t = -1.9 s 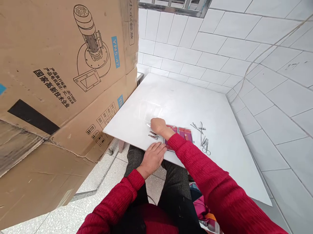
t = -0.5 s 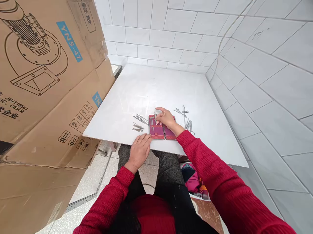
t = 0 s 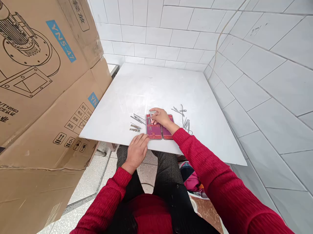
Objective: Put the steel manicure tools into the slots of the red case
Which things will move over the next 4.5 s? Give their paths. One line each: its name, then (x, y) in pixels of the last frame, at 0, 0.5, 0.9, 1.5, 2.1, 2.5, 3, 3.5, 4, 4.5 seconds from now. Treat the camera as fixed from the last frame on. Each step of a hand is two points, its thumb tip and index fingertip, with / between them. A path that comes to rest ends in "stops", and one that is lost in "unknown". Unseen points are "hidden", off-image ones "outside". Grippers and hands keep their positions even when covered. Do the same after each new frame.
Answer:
right hand: (151, 118)/(149, 112) (151, 117)/(149, 117) (150, 117)/(149, 116) (153, 117)/(151, 119) (155, 118)/(150, 119) (153, 121)/(151, 120) (153, 120)/(151, 119) (154, 120)/(150, 118) (163, 119)/(157, 118) (158, 119)/(157, 118)

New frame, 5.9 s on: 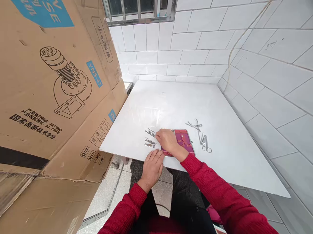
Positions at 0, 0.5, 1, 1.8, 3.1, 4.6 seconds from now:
slim steel manicure pick: (153, 131) (153, 131) (153, 131) (153, 131) (152, 131) (171, 131)
right hand: (159, 136)/(160, 141) (174, 164)/(170, 161) (156, 141)/(157, 145) (173, 133)/(172, 136) (155, 137)/(154, 137) (170, 133)/(170, 132)

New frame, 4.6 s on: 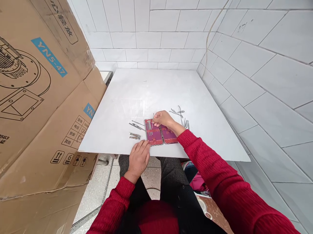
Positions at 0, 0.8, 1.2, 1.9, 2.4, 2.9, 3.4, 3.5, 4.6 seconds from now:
slim steel manicure pick: (154, 120) (150, 124) (150, 126) hidden hidden (149, 126) stops
slim steel cuticle tool: (138, 126) (138, 126) (138, 126) (137, 125) (136, 124) (153, 120) (151, 122) (151, 124) hidden
right hand: (152, 122)/(153, 121) (152, 123)/(148, 120) (153, 122)/(149, 124) (135, 132)/(133, 132) (139, 128)/(139, 130) (156, 122)/(152, 117) (154, 122)/(150, 118) (154, 122)/(150, 121) (142, 125)/(142, 128)

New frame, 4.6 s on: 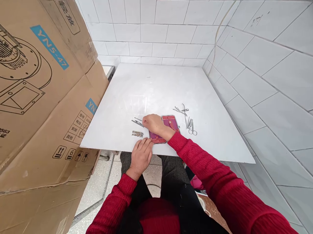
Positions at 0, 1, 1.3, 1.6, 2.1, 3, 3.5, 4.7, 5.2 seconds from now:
flat steel manicure tool: (139, 123) hidden hidden hidden (137, 123) (158, 117) (157, 118) (157, 122) (160, 124)
left hand: (150, 149)/(154, 143) (149, 150)/(155, 142) (149, 150)/(155, 142) (150, 150)/(154, 142) (149, 150)/(155, 142) (151, 148)/(156, 142) (152, 146)/(156, 142) (159, 124)/(161, 128) (156, 131)/(158, 131)
right hand: (146, 122)/(145, 125) (141, 122)/(140, 125) (139, 121)/(140, 123) (139, 124)/(137, 123) (138, 124)/(138, 124) (157, 121)/(155, 112) (156, 117)/(154, 111) (158, 118)/(154, 114) (157, 117)/(157, 115)

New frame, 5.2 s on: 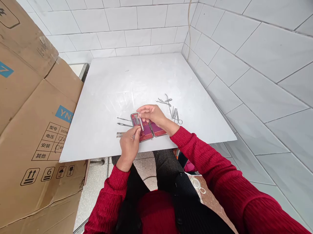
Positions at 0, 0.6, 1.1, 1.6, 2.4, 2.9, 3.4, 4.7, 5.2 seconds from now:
thin steel needle tool: (124, 119) (124, 119) (124, 119) (124, 119) (121, 119) (141, 113) (142, 117) hidden hidden
left hand: (139, 130)/(141, 130) (140, 144)/(142, 139) stops
right hand: (137, 116)/(137, 113) (138, 112)/(140, 111) (142, 114)/(140, 116) (136, 116)/(136, 118) (126, 120)/(126, 120) (141, 116)/(138, 107) (142, 115)/(138, 111) (127, 126)/(128, 124) (127, 127)/(126, 126)

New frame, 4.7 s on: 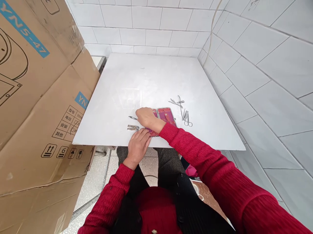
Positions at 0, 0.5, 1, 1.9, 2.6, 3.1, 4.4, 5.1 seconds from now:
pointed steel nail file: (134, 119) (134, 119) (132, 117) (131, 118) (150, 113) (153, 111) stops
right hand: (139, 119)/(139, 118) (137, 120)/(137, 120) (137, 117)/(135, 118) (133, 118)/(132, 118) (150, 111)/(147, 104) (155, 108)/(152, 102) (154, 106)/(152, 107) (155, 107)/(152, 107)

